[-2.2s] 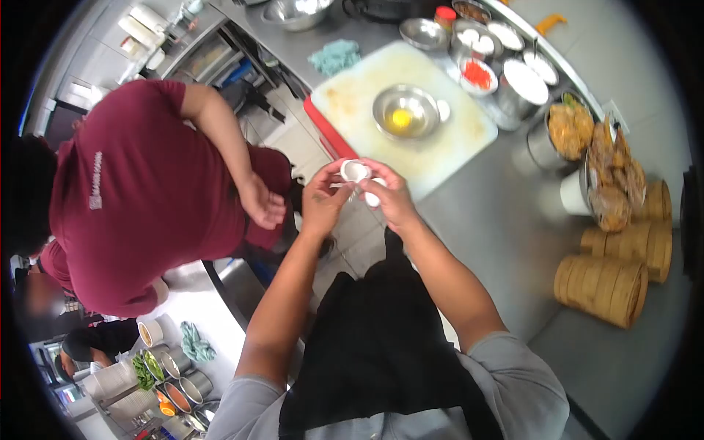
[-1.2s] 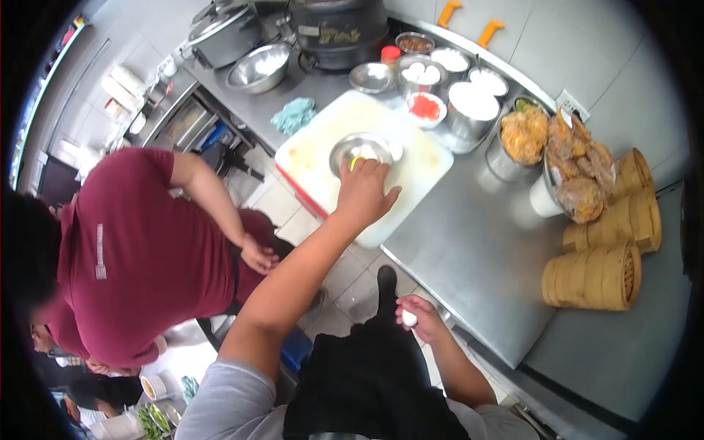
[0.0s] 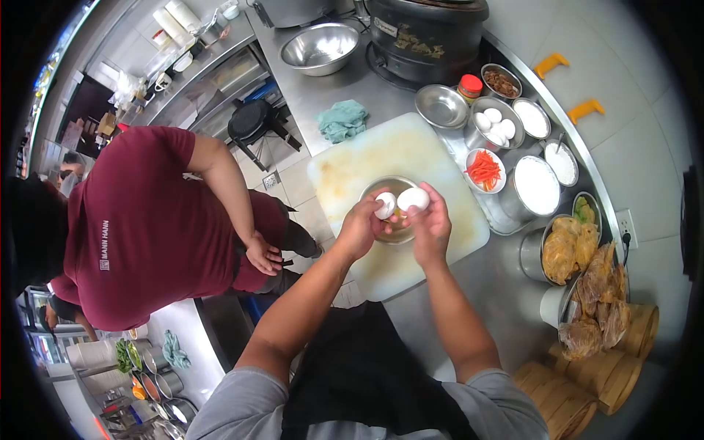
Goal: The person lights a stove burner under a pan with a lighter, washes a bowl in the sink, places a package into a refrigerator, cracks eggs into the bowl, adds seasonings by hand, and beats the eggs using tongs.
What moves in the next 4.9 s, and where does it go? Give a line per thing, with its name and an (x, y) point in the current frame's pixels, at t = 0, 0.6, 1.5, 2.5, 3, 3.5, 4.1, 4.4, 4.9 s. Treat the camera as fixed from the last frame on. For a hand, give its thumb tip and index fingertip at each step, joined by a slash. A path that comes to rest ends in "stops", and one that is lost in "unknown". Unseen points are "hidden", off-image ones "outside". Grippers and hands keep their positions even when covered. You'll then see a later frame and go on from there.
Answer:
white egg: (414, 199) (410, 203) hidden (358, 326) (413, 366) (407, 325) (498, 139) (476, 163) (444, 226)
white egg: (384, 205) (389, 200) (391, 193) (354, 310) hidden hidden hidden hidden hidden
white egg: hidden hidden hidden hidden hidden hidden hidden (457, 161) (403, 222)
left hand: (380, 199)/(389, 187) (392, 206)/(387, 195) (372, 204)/(381, 184) (356, 310)/(357, 296) (343, 337)/(344, 326) (385, 286)/(388, 275) (352, 210)/(354, 206) (403, 195)/(416, 200) (392, 208)/(408, 212)
right hand: (410, 205)/(419, 184) (394, 206)/(394, 190) (415, 204)/(397, 187) (371, 310)/(363, 300) (422, 358)/(418, 352) (413, 303)/(409, 299) (491, 136)/(496, 129) (456, 171)/(463, 149) (458, 218)/(447, 207)

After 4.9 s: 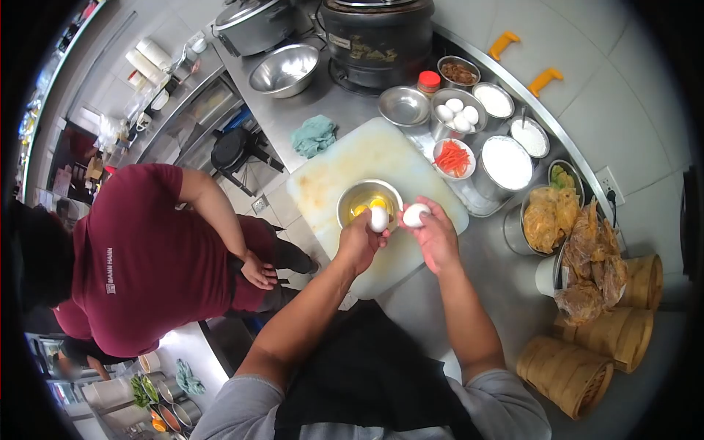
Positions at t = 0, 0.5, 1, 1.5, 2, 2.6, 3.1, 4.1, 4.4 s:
white egg: (416, 216) (393, 207) (395, 219) (383, 204) (379, 205) (391, 201) (403, 197) (363, 355) (408, 366)
white egg: (378, 219) (367, 218) (361, 214) (362, 204) (362, 204) (364, 204) (344, 194) (355, 339) (411, 352)
left hand: (365, 207)/(381, 209) (355, 206)/(373, 209) (366, 209)/(369, 208) (365, 210)/(360, 199) (366, 210)/(359, 196) (349, 213)/(357, 193) (333, 201)/(342, 178) (302, 325)/(300, 313) (289, 345)/(288, 339)
right hand: (426, 205)/(416, 198) (385, 214)/(397, 192) (390, 202)/(388, 195) (367, 208)/(366, 195) (369, 208)/(367, 191) (387, 206)/(371, 191) (392, 194)/(392, 170) (367, 338)/(357, 336) (419, 354)/(412, 351)

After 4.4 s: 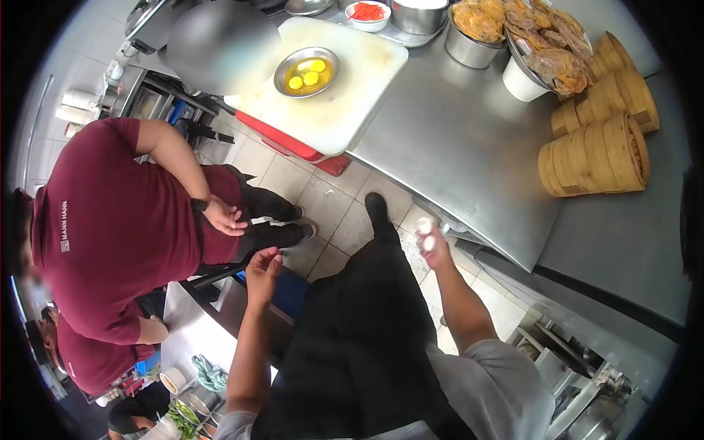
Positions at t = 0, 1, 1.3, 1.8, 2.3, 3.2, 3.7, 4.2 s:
small steel mixing bowl: (306, 73) (306, 73) (306, 73) (306, 73) (306, 73) (303, 70) (261, 107) (218, 308)
white egg: (429, 243) (378, 74) (377, 23) (379, 47) (356, 40) hidden hidden hidden
left hand: (279, 253)/(276, 247) (270, 159)/(270, 159) (267, 133)/(267, 134) (278, 104)/(276, 104) (259, 135)/(257, 133) (298, 99)/(289, 90) (257, 131)/(250, 124) (228, 320)/(220, 313)
right hand: (434, 222)/(425, 224) (378, 64)/(373, 62) (380, 17)/(373, 16) (376, 44)/(374, 41) (343, 40)/(347, 40) outside (342, 19)/(342, 13) (206, 171)/(207, 165)

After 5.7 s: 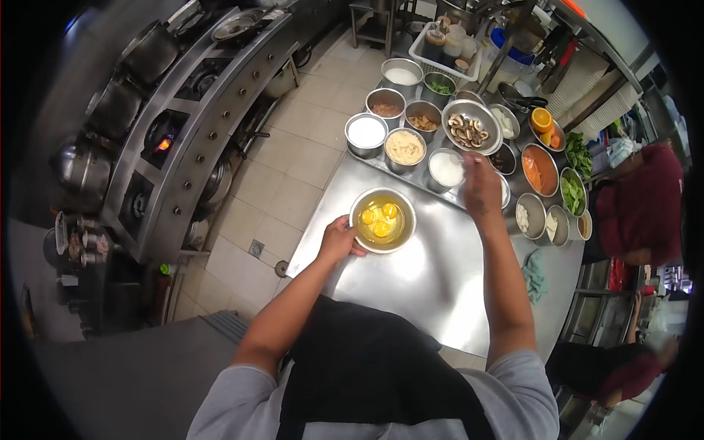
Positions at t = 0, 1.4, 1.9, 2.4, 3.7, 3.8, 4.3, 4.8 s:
left hand: (358, 227)/(357, 216) (270, 314)/(272, 315) (271, 316)/(274, 316) (276, 328)/(279, 328) (281, 329)/(284, 330) (282, 330)/(285, 332) (282, 326)/(285, 327) (287, 312)/(289, 315)
right hand: (471, 155)/(470, 153) (402, 90)/(399, 96) (382, 92)/(386, 96) (375, 134)/(378, 133) (385, 205)/(391, 204) (383, 199)/(387, 197) (378, 208)/(382, 207) (445, 257)/(452, 256)

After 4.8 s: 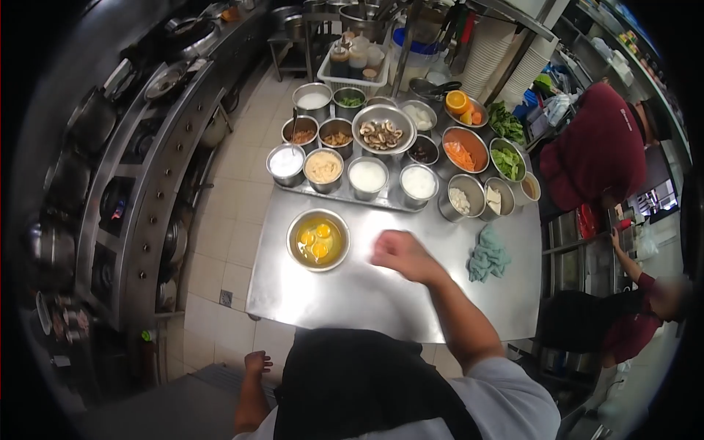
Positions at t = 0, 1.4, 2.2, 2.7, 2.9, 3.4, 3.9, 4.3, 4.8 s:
metal tongs: hidden hidden hidden hidden hidden hidden hidden (477, 111) (359, 252)
left hand: (263, 350)/(266, 352) (263, 351)/(259, 344) (293, 400)/(293, 403) (296, 400)/(291, 402) (295, 399)/(292, 402) (291, 390)/(293, 394) (297, 384)/(295, 382) (283, 360)/(286, 365) (263, 354)/(262, 353)
right hand: (373, 257)/(382, 254) (513, 111)/(513, 101) (478, 13)/(472, 12) (487, 17)/(478, 19) (486, 9)/(477, 9) (490, 3)/(482, 10) (482, 7)/(481, 17) (480, 145)/(478, 134) (384, 252)/(396, 256)

